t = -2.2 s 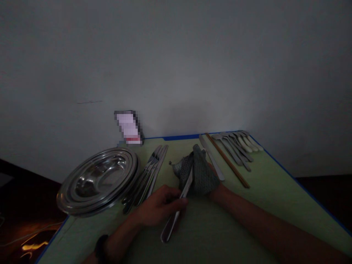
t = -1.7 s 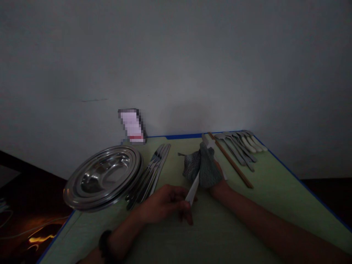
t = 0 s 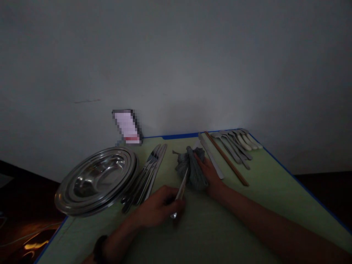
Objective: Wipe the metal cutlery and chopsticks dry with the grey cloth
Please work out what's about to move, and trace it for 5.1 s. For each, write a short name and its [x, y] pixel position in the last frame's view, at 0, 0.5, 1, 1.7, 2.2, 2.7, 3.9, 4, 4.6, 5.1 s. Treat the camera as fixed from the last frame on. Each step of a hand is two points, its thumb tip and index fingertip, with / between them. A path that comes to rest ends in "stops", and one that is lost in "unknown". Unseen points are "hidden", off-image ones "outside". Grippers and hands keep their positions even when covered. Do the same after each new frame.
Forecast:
metal table knife: [185, 177] [183, 188] [179, 181] [178, 176] [179, 178] [178, 177] [179, 183] [179, 184] [177, 186] [176, 186]
grey cloth: [191, 167] [196, 164] [192, 168] [186, 158] [187, 160] [185, 159] [184, 161] stops
left hand: [187, 201]/[182, 212] [186, 195]/[184, 209] [182, 182]/[184, 194] [180, 177]/[183, 191] stops
right hand: [193, 153]/[188, 155] [201, 150]/[193, 153] [202, 150]/[187, 156] [191, 158]/[181, 156] [194, 152]/[182, 156] [191, 159]/[184, 156] [197, 152]/[187, 151] [198, 150]/[187, 150] [194, 153]/[183, 157] [190, 157]/[183, 159]

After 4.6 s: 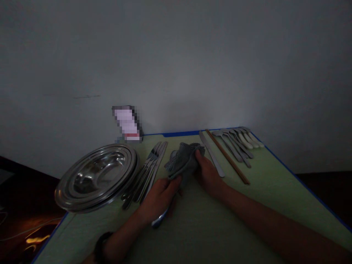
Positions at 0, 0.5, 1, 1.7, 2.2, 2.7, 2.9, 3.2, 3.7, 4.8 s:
metal table knife: [177, 183] [176, 183] [183, 182] [183, 184] [181, 180] [179, 175] [177, 160] [181, 152] stops
grey cloth: [184, 161] [184, 161] [190, 158] [189, 160] [181, 166] [180, 159] [178, 138] [182, 126] [181, 129] [177, 134]
left hand: [181, 176]/[181, 195] [180, 174]/[181, 202] [185, 188]/[188, 197] [186, 190]/[188, 201] [183, 187]/[183, 200] [179, 174]/[179, 197] [175, 171]/[181, 181] [176, 169]/[183, 178] [182, 163]/[186, 175] [179, 163]/[183, 175]
right hand: [195, 151]/[184, 154] [191, 155]/[183, 156] [200, 149]/[191, 147] [200, 148]/[189, 148] [187, 158]/[182, 161] [189, 146]/[183, 149] [186, 128]/[181, 129] [193, 106]/[185, 114] [190, 110]/[182, 117] [187, 109]/[185, 130]

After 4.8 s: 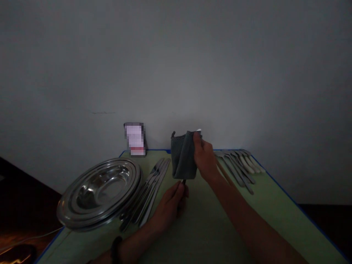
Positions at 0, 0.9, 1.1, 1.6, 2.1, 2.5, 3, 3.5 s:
grey cloth: [184, 154] [183, 153] [182, 156] [188, 153] [175, 162] [187, 153] [188, 154] [176, 162]
left hand: [184, 183]/[186, 196] [188, 187]/[186, 202] [185, 185]/[185, 203] [186, 185]/[187, 204] [181, 178]/[182, 201] [182, 179]/[184, 203] [190, 189]/[186, 209] [183, 179]/[182, 199]
right hand: [194, 133]/[191, 150] [189, 134]/[184, 137] [189, 138]/[183, 141] [200, 135]/[189, 146] [185, 143]/[179, 156] [199, 135]/[189, 144] [200, 136]/[192, 150] [187, 145]/[182, 161]

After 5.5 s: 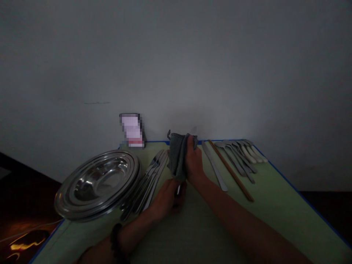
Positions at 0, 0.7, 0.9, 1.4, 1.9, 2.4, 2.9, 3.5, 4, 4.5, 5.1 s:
metal table knife: [185, 164] [187, 164] [190, 164] [188, 164] [188, 162] [201, 156] [193, 154] [182, 158] [184, 156] [181, 155] [184, 155]
grey cloth: [180, 155] [182, 151] [190, 145] [182, 152] [180, 153] [202, 137] [189, 146] [175, 159] [179, 151] stops
left hand: [183, 177]/[182, 191] [182, 170]/[184, 193] [185, 173]/[186, 196] [188, 177]/[185, 198] [187, 175]/[186, 195] [193, 185]/[193, 196] [193, 184]/[187, 199] [186, 174]/[188, 191] [183, 169]/[185, 182] [181, 167]/[179, 177] [183, 169]/[180, 185]
right hand: [190, 136]/[178, 148] [197, 129]/[185, 141] [206, 125]/[192, 137] [196, 132]/[186, 147] [193, 134]/[185, 148] [218, 118]/[205, 127] [203, 125]/[193, 138] [180, 137]/[178, 147] [188, 132]/[182, 135] [189, 130]/[179, 137] [183, 135]/[179, 143]

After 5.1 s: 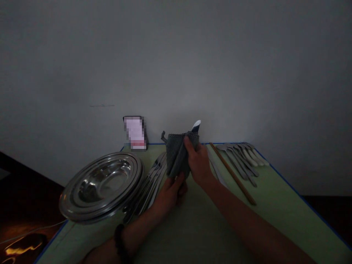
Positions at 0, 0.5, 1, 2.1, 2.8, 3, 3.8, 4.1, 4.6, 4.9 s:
metal table knife: [186, 158] [199, 161] [186, 163] [194, 156] [193, 155] [201, 162] [185, 159] [197, 160] [183, 160] [188, 160]
grey cloth: [179, 154] [202, 139] [180, 158] [191, 151] [188, 153] [187, 154] [179, 157] [200, 139] [178, 159] [184, 152]
left hand: [185, 172]/[182, 188] [193, 182]/[192, 197] [188, 176]/[185, 189] [190, 184]/[191, 195] [190, 181]/[187, 198] [193, 189]/[187, 208] [189, 180]/[187, 196] [192, 188]/[189, 203] [187, 180]/[184, 194] [189, 181]/[186, 197]
right hand: [185, 138]/[181, 146] [216, 123]/[202, 131] [188, 142]/[184, 159] [201, 137]/[191, 143] [200, 138]/[191, 144] unknown

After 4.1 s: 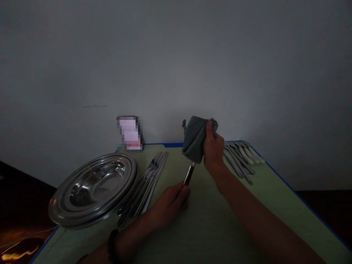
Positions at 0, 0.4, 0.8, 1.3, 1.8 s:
metal table knife: [194, 159] [181, 159] [185, 159] [201, 164] [186, 155]
grey cloth: [197, 138] [175, 158] [182, 151] [211, 134] [181, 157]
left hand: [190, 187]/[187, 202] [184, 180]/[182, 193] [186, 181]/[184, 196] [187, 183]/[195, 202] [185, 175]/[180, 187]
right hand: [208, 123]/[199, 138] [186, 140]/[183, 159] [191, 134]/[188, 152] [225, 118]/[210, 126] [185, 137]/[178, 147]

